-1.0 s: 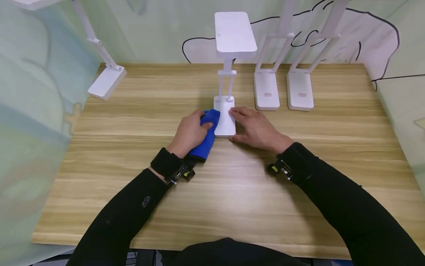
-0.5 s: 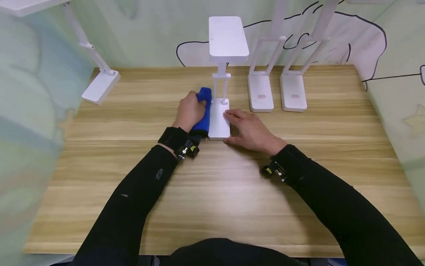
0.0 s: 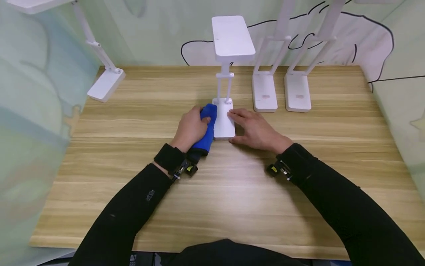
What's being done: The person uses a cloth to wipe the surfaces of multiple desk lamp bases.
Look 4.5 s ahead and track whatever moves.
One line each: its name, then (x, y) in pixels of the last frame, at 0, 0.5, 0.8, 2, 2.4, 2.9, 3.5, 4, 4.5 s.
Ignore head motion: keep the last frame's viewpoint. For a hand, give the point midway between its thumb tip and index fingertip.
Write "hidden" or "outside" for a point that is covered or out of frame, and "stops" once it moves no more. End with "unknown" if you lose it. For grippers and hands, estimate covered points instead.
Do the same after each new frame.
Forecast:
blue cloth: (208, 130) (207, 128) (212, 148) (218, 144) (200, 127) (207, 117) (207, 104) (209, 125) (203, 150)
left hand: (210, 111) (211, 110) (223, 138) (223, 139) (209, 110) (212, 102) (213, 91) (211, 108) (211, 129)

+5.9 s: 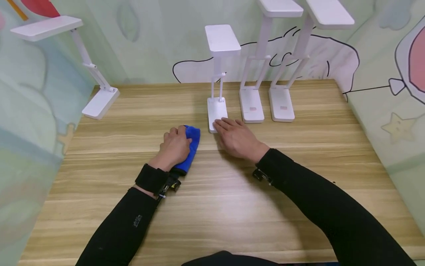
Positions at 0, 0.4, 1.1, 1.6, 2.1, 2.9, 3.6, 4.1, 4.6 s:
blue cloth: (190, 150) (190, 150) (184, 145) (203, 134) (223, 140) (232, 148) (234, 147) (234, 147) (238, 147)
white folding desk lamp: (218, 74) (221, 68) stops
white folding desk lamp: (89, 65) (89, 65) (89, 65) (89, 65) (89, 65) (89, 65) (90, 65) (92, 66) (102, 68)
left hand: (193, 133) (193, 133) (188, 125) (199, 116) (187, 121) (108, 99) (112, 99) (114, 99) (122, 103)
right hand: (221, 130) (222, 123) (221, 122) (213, 119) (227, 134) (235, 147) (239, 146) (239, 146) (243, 145)

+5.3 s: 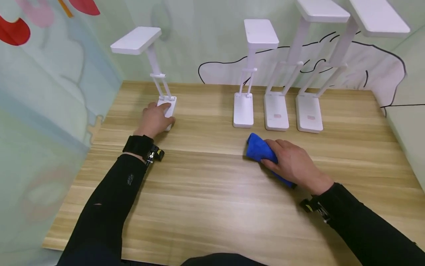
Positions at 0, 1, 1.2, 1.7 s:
white folding desk lamp: (157, 75) (189, 94) (201, 99) (230, 111)
left hand: (177, 112) (207, 129) (213, 135) (236, 149)

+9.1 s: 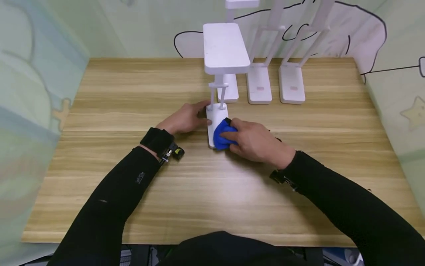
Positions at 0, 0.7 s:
blue cloth: (223, 134) (215, 143)
right hand: (229, 139) (223, 144)

